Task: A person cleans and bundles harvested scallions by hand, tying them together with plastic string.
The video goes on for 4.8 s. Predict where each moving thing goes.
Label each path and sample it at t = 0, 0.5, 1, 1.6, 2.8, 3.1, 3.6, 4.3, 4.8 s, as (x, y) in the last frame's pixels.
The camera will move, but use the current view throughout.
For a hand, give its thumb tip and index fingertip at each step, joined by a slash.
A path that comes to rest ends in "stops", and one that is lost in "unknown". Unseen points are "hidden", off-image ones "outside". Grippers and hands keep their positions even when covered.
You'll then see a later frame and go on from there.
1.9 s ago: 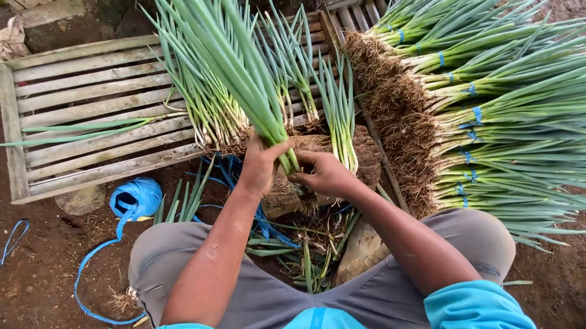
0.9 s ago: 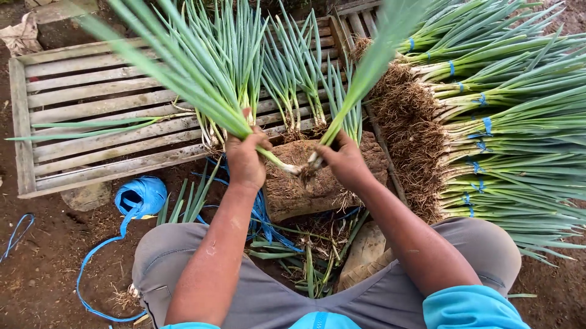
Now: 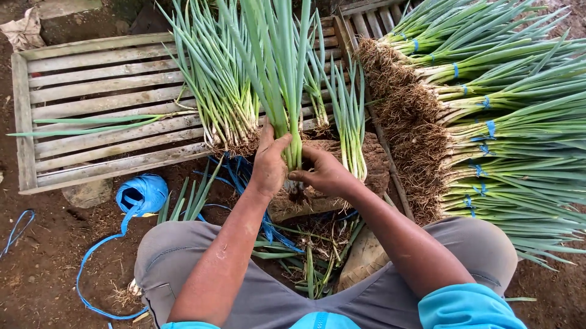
large bunch of scallions: (284, 105) (242, 111) (217, 124) (247, 102) (257, 111) (260, 109) (362, 133) (330, 135) (334, 134)
left hand: (295, 135)/(278, 106) (254, 129)/(246, 113) (216, 125)/(213, 115) (256, 118)/(254, 99) (289, 131)/(272, 123) (290, 133)/(275, 126) (309, 186)/(308, 179) (202, 117)/(182, 110) (205, 118)/(186, 111)
right hand: (289, 176)/(289, 160) (302, 159)/(304, 152) (325, 136)/(328, 133) (304, 156)/(306, 140) (284, 190)/(283, 170) (279, 197)/(283, 174) (321, 156)/(300, 139) (317, 140)/(318, 124) (330, 141)/(328, 124)

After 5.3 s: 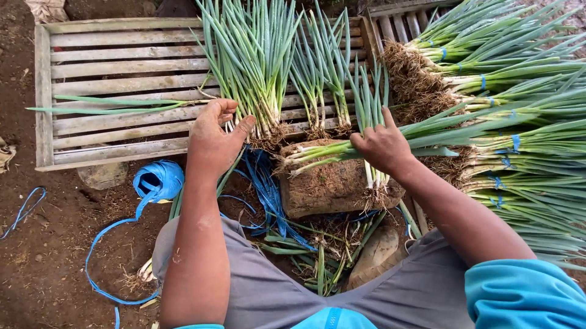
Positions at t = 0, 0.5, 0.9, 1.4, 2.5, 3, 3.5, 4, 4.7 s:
large bunch of scallions: (380, 144) (362, 110) (332, 128) (289, 106) (246, 107) (256, 110) (245, 108) (253, 112) (243, 107)
left hand: (253, 116)/(235, 108) (344, 181)/(345, 155) (349, 171)/(348, 168) (312, 121)/(305, 129) (273, 114)/(266, 117) (285, 117)/(274, 122) (272, 111)/(264, 119) (274, 118)/(272, 127) (270, 109)/(262, 112)
right hand: (367, 144)/(364, 140) (342, 102)/(343, 112) (342, 95)/(304, 114) (301, 211)/(307, 187) (333, 211)/(333, 206) (302, 202)/(308, 190) (315, 210)/(315, 212) (325, 216)/(322, 214) (325, 201)/(326, 187)

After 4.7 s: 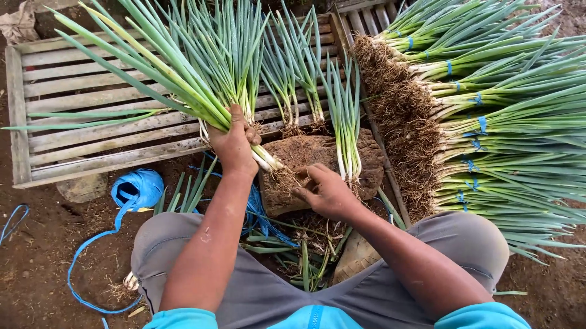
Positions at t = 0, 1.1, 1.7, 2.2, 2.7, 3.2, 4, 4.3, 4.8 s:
large bunch of scallions: (206, 105) (230, 106) (233, 107) (190, 99) (218, 107) (232, 106) (216, 108) (205, 109) (211, 110)
left hand: (233, 105)/(227, 109) (256, 120)/(252, 123) (258, 119)/(252, 127) (213, 105)/(214, 110) (247, 114)/(241, 120) (263, 118)/(257, 119) (243, 116)/(240, 122) (233, 114)/(228, 120) (239, 115)/(233, 119)
right hand: (296, 191)/(298, 178) (301, 206)/(303, 207) (302, 210)/(307, 210) (298, 234)/(306, 238) (295, 187)/(297, 173) (296, 178)/(296, 172) (281, 195)/(293, 168) (293, 190)/(294, 172) (286, 187)/(288, 179)

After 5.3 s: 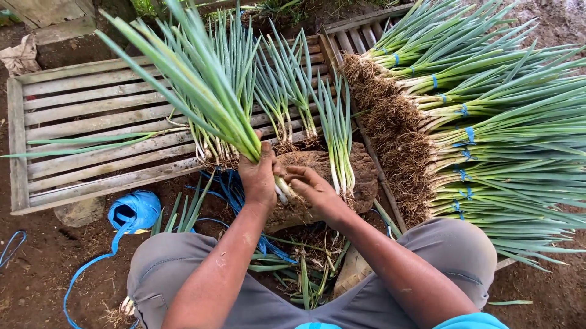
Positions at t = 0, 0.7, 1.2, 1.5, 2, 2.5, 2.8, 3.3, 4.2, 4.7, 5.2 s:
large bunch of scallions: (233, 126) (255, 138) (255, 134) (248, 133) (250, 133) (249, 134) (274, 140) (290, 143) (259, 127) (288, 139) (226, 121)
small bunch of scallions: (339, 146) (339, 146) (339, 146) (339, 146) (339, 146) (345, 143) (331, 137) (324, 145) (350, 150) (365, 142) (331, 147)
left hand: (266, 140)/(262, 134) (281, 153)/(279, 161) (281, 148)/(275, 155) (275, 147)/(269, 154) (277, 147)/(271, 152) (276, 151)/(272, 156) (296, 160)/(289, 163) (326, 179)/(303, 166) (292, 162)/(275, 150) (305, 162)/(295, 164) (256, 132)/(245, 137)
right hand: (293, 182)/(287, 169) (287, 208)/(290, 214) (393, 200)/(381, 158) (367, 171)/(377, 182) (353, 153)/(364, 146) (344, 179)/(356, 178) (334, 178)/(332, 165) (313, 196)/(316, 177) (329, 185)/(336, 180) (336, 174)/(341, 159) (310, 183)/(321, 191)

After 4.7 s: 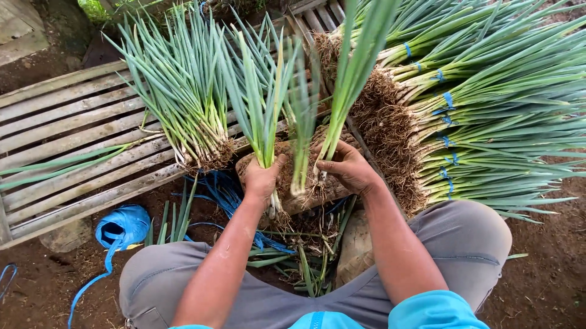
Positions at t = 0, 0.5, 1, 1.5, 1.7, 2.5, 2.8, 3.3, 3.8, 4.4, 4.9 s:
large bunch of scallions: (262, 135) (193, 127) (154, 133) (115, 145) (108, 145) (114, 145) (151, 140) (222, 137) (223, 137) (241, 148) (251, 156)
small bunch of scallions: (335, 128) (308, 137) (314, 126) (310, 137) (303, 133) (312, 148) (307, 117) (252, 122) (302, 135) stops
left hand: (283, 156)/(273, 159) (226, 134)/(216, 140) (196, 146)/(186, 151) (162, 151)/(153, 157) (154, 149)/(144, 154) (159, 152)/(150, 157) (186, 149)/(180, 153) (218, 151)/(246, 147) (223, 164)/(242, 146) (268, 167)/(258, 158) (275, 184)/(265, 181)
right hand: (314, 164)/(317, 148) (292, 177)/(304, 182) (299, 153)/(291, 148) (289, 168)/(280, 150) (272, 151)/(269, 138) (273, 157)/(274, 151) (288, 136)/(283, 138) (259, 131)/(251, 141) (233, 147)/(230, 149) (270, 158)/(257, 134) (268, 179)/(264, 181)

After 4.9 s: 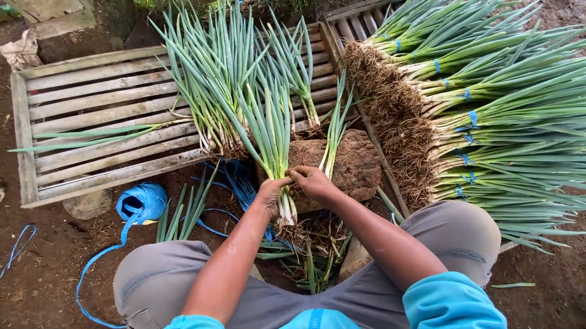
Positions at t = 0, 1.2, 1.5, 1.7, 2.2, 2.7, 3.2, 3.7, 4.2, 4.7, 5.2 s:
large bunch of scallions: (273, 151) (227, 131) (204, 121) (213, 123) (229, 135) (242, 137) (244, 141) (243, 139) (246, 138) (237, 124) (231, 119)
small bunch of scallions: (335, 135) (335, 135) (335, 135) (335, 135) (324, 138) (280, 123) hidden hidden hidden hidden hidden
left hand: (292, 181)/(282, 177) (260, 151)/(254, 150) (250, 136)/(243, 139) (254, 142)/(246, 145) (258, 150)/(255, 154) (265, 156)/(269, 164) (279, 164)/(272, 169) (280, 165)/(273, 172) (282, 166)/(274, 174) (277, 152)/(269, 154) (280, 153)/(274, 151)
right hand: (289, 175)/(284, 176) (333, 194)/(328, 193) (391, 203)/(391, 204) (325, 173)/(340, 174) (317, 171)/(320, 172) (293, 176)/(292, 162) (279, 199)/(282, 182) (278, 209)/(277, 187) (279, 205)/(281, 188) (301, 161)/(304, 152) (364, 169)/(382, 168)

